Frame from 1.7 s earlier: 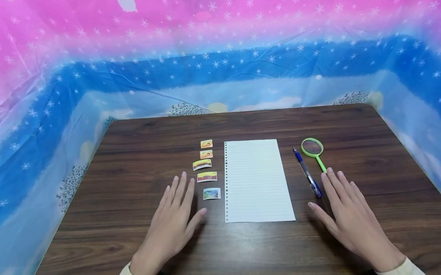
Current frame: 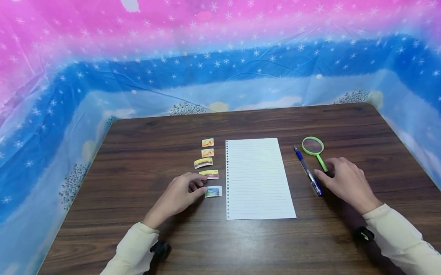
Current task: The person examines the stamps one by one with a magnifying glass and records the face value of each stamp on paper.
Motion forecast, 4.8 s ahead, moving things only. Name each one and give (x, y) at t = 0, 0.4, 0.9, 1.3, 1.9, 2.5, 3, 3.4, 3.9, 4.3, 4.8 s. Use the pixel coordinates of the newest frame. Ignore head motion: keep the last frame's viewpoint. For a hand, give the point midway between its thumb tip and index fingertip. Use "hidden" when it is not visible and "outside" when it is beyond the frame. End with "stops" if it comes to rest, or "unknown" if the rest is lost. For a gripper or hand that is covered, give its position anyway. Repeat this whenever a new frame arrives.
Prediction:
green magnifying glass: (316, 150) (316, 150) (316, 151) (316, 150) (314, 149) (298, 151) (278, 159) (263, 166) (251, 176) (243, 184) (235, 195)
right hand: (311, 168) (312, 170) (314, 170) (315, 169) (318, 166) (306, 167) (289, 172) (276, 179) (266, 188) (259, 195) (252, 203)

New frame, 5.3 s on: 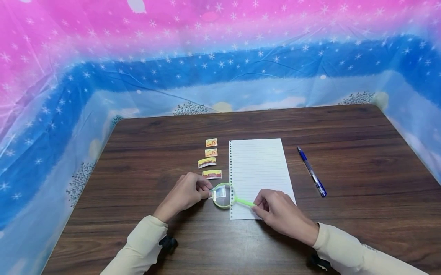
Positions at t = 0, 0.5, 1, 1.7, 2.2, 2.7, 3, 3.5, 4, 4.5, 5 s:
green magnifying glass: (231, 199) (230, 195) (230, 195) (244, 185) (264, 168) (284, 154) (295, 148) (308, 144) (316, 144) stops
right hand: (248, 205) (247, 202) (247, 202) (260, 195) (277, 180) (294, 166) (303, 162) (314, 158) (320, 158) (321, 160) (320, 162)

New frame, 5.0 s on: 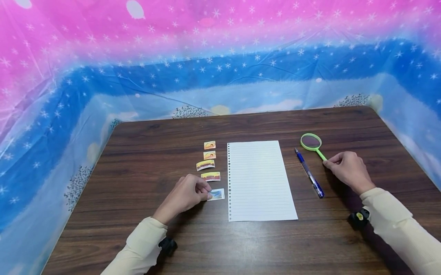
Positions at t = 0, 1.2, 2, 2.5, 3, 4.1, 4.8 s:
blue ballpoint pen: (309, 173) (309, 173) (309, 173) (309, 172) (309, 171) (302, 158) (301, 154)
left hand: (207, 192) (206, 187) (222, 187) (230, 188) (238, 193) unknown
right hand: (317, 163) (317, 162) (302, 170) (300, 173) (301, 171) (297, 159) (293, 153)

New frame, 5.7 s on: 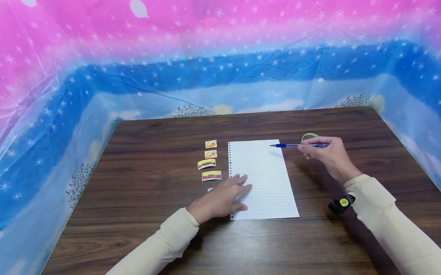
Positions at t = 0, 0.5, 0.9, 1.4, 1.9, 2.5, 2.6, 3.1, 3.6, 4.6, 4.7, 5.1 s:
blue ballpoint pen: (299, 145) (297, 143) (297, 143) (294, 142) (287, 144) (274, 147) (272, 147) (259, 149) stops
right hand: (292, 145) (289, 142) (288, 141) (279, 142) (268, 146) (254, 152) (252, 152) (241, 155) stops

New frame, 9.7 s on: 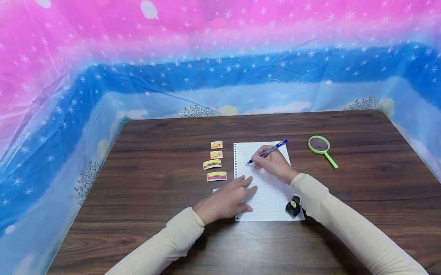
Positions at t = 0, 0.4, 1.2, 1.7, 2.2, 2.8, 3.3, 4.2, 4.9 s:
blue ballpoint pen: (267, 152) (268, 151) (267, 151) (268, 151) (274, 149) (290, 152) (300, 152) (318, 154) (323, 156)
right hand: (249, 157) (249, 156) (249, 156) (249, 155) (254, 154) (269, 154) (281, 152) (303, 152) (310, 154)

